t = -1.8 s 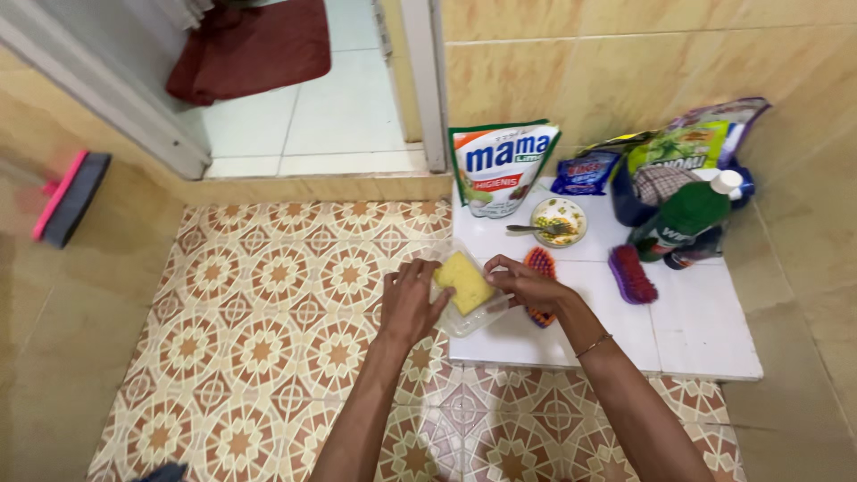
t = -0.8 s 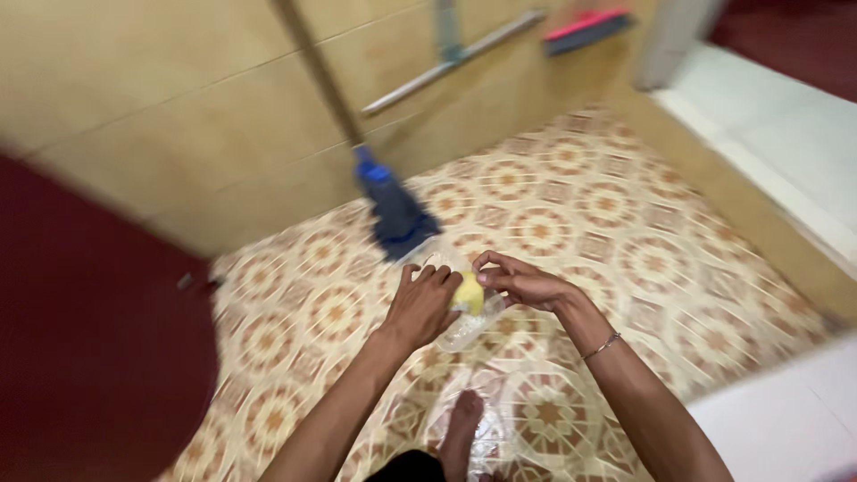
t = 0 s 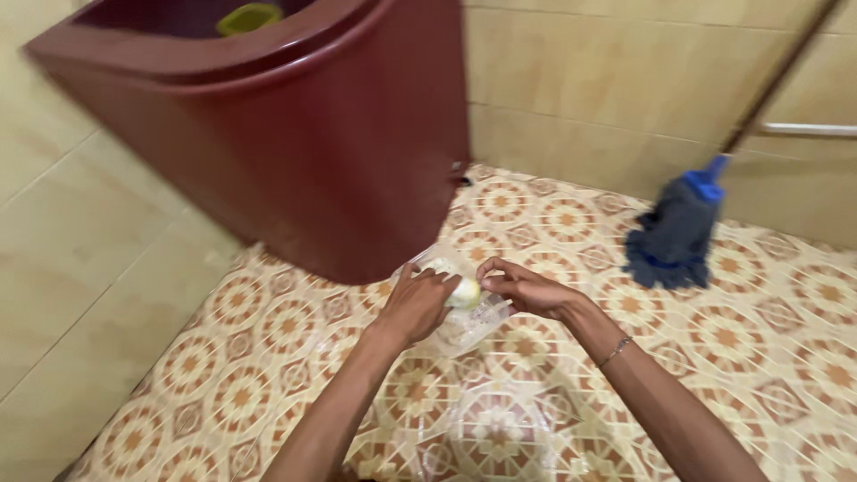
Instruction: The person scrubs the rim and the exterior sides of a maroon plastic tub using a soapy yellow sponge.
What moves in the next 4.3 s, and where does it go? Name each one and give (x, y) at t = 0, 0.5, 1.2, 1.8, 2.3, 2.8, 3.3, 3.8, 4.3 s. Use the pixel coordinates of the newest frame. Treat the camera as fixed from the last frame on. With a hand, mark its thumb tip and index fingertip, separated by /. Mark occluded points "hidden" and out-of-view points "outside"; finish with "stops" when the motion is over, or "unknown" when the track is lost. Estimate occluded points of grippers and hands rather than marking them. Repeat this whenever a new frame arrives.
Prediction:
yellow sponge: (462, 291) (345, 301) (233, 310) (222, 330) (244, 336) (254, 351) (230, 343) (226, 352) (212, 350)
clear plastic container: (459, 303) (333, 313) (226, 325) (229, 340) (242, 345) (244, 349) (246, 351) (233, 356) (142, 351)
left hand: (448, 309)/(458, 285) (343, 323)/(334, 301) (234, 328)/(235, 308) (224, 343)/(219, 323) (232, 345)/(240, 337) (252, 359)/(261, 350) (229, 354)/(228, 339) (226, 347)/(224, 333) (212, 354)/(217, 337)
right hand: (485, 283)/(479, 281) (370, 294)/(371, 293) (256, 308)/(262, 307) (255, 328)/(248, 322) (259, 331)/(257, 327) (268, 340)/(262, 332) (262, 341)/(258, 334) (249, 341)/(247, 333) (99, 250)/(86, 247)

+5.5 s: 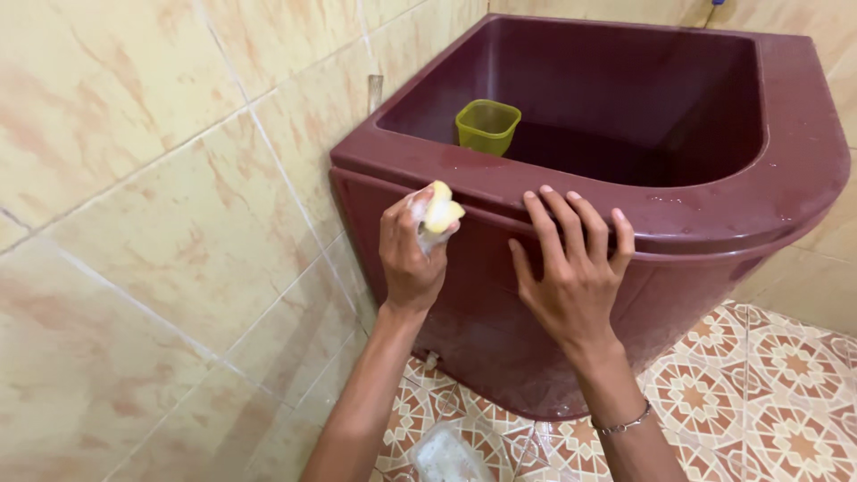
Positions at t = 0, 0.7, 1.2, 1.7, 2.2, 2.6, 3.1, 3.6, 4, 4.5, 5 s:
yellow sponge: (437, 212) (419, 217) (418, 197) (464, 218) (444, 202) (432, 202) (454, 208) (431, 191) (457, 186) (421, 166) (418, 180)
left hand: (457, 217)/(431, 192) (438, 219)/(429, 195) (437, 209)/(423, 177) (473, 226)/(481, 204) (453, 221)/(450, 198) (451, 217)/(446, 183) (460, 225)/(465, 192) (443, 207)/(443, 174) (460, 194)/(476, 175) (430, 173)/(436, 150) (436, 194)/(436, 160)
right hand: (516, 238)/(532, 195) (510, 224)/(529, 192) (511, 226)/(526, 196) (510, 235)/(524, 202) (521, 239)/(522, 203) (515, 229)/(522, 190) (516, 216)/(518, 188) (518, 216)/(519, 196) (518, 216)/(521, 196) (520, 217)/(523, 195) (508, 217)/(518, 189)

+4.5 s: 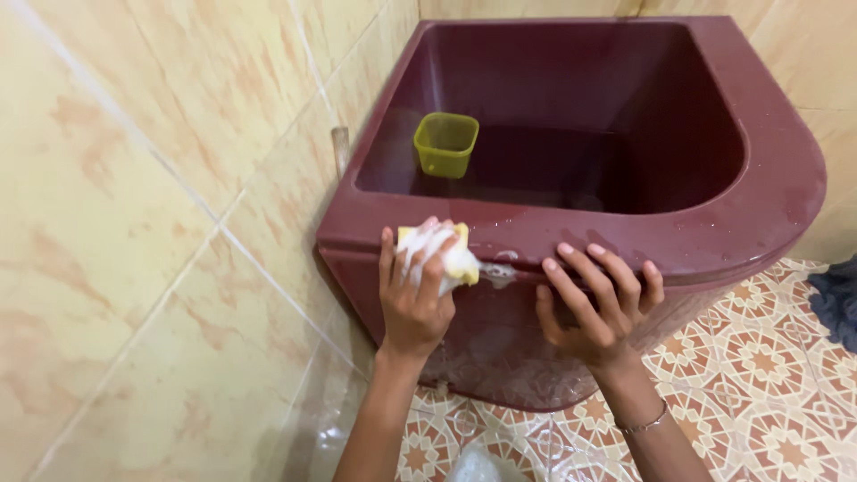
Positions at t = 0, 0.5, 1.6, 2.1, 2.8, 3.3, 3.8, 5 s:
yellow sponge: (437, 254) (433, 265) (453, 264) (479, 268) (447, 259) (461, 261) stops
left hand: (446, 258)/(451, 237) (454, 275)/(451, 244) (474, 281)/(465, 246) (490, 282)/(493, 254) (470, 275)/(463, 242) (471, 266)/(477, 247) (494, 267)/(487, 238) (485, 260)/(488, 247)
right hand: (543, 279)/(546, 261) (537, 287)/(546, 262) (552, 296)/(544, 271) (550, 299)/(544, 272) (556, 297)/(567, 265) stops

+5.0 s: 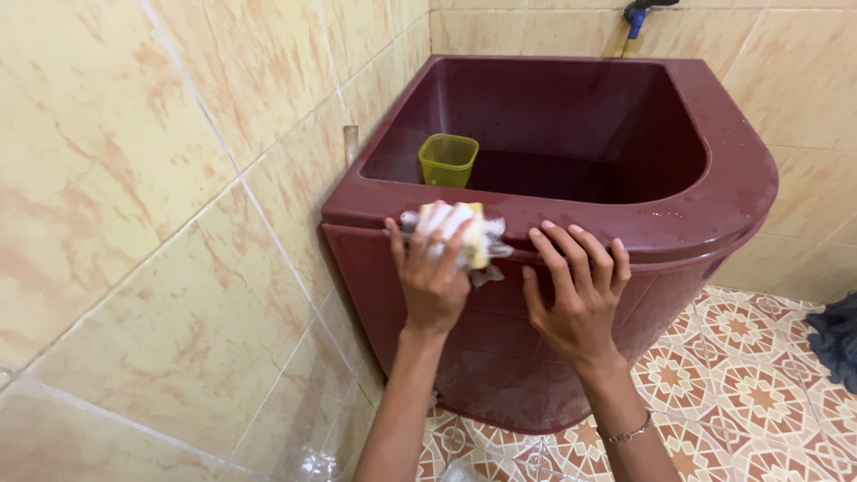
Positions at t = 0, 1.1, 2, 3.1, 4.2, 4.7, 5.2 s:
yellow sponge: (451, 234) (428, 254) (456, 255) (487, 257) (486, 260) (504, 263) (521, 267)
left hand: (470, 235)/(472, 221) (444, 263)/(443, 256) (477, 261)/(472, 260) (504, 264)/(504, 258) (495, 270)/(501, 258) (507, 273)/(517, 261) (524, 278)/(538, 260)
right hand: (528, 266)/(537, 231) (527, 265)/(537, 235) (529, 266)/(539, 232) (534, 285)/(557, 255) (551, 288)/(569, 258) (555, 286)/(572, 256) (559, 286)/(572, 254)

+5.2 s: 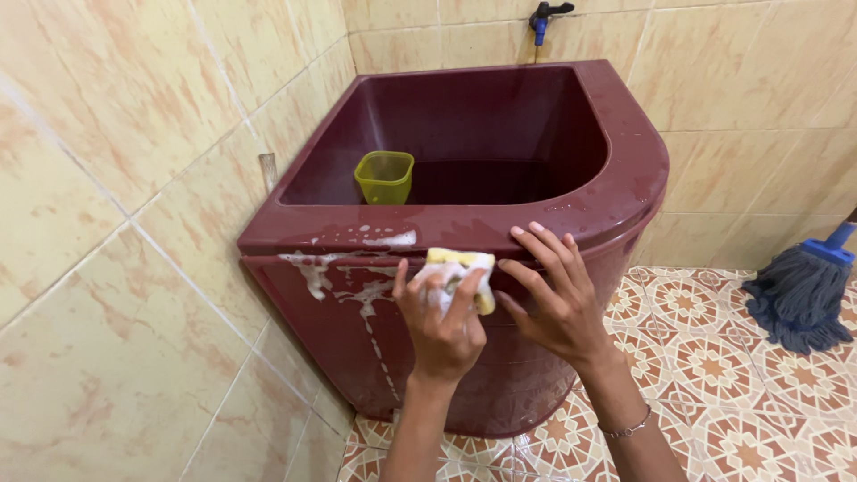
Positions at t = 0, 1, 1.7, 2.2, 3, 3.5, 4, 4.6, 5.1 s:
yellow sponge: (459, 278) (455, 279) (428, 279) (422, 277) (431, 265) (446, 259) (445, 255) (420, 252) (425, 251)
left hand: (464, 289)/(475, 270) (460, 286)/(473, 264) (441, 279)/(444, 265) (429, 283)/(439, 264) (453, 274)/(454, 257) (461, 268)/(467, 248) (466, 261)/(464, 239) (449, 256)/(445, 233) (452, 254)/(447, 230)

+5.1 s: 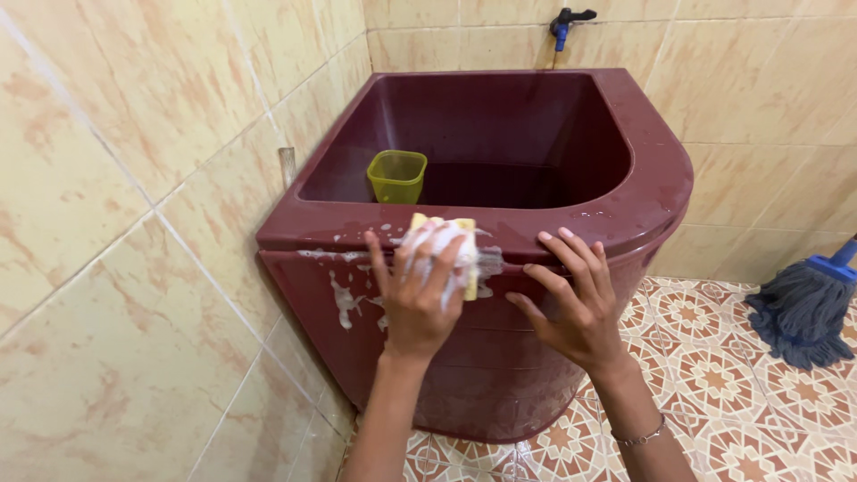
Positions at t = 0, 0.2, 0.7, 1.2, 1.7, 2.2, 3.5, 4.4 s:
yellow sponge: (443, 254) (458, 254) (400, 252) (450, 255) (419, 257) (315, 253) (376, 257) (442, 256)
left hand: (470, 259)/(466, 235) (485, 259)/(478, 233) (419, 259)/(416, 232) (476, 256)/(470, 237) (445, 259)/(438, 239) (333, 257)/(328, 230) (392, 257)/(390, 235) (467, 258)/(457, 231)

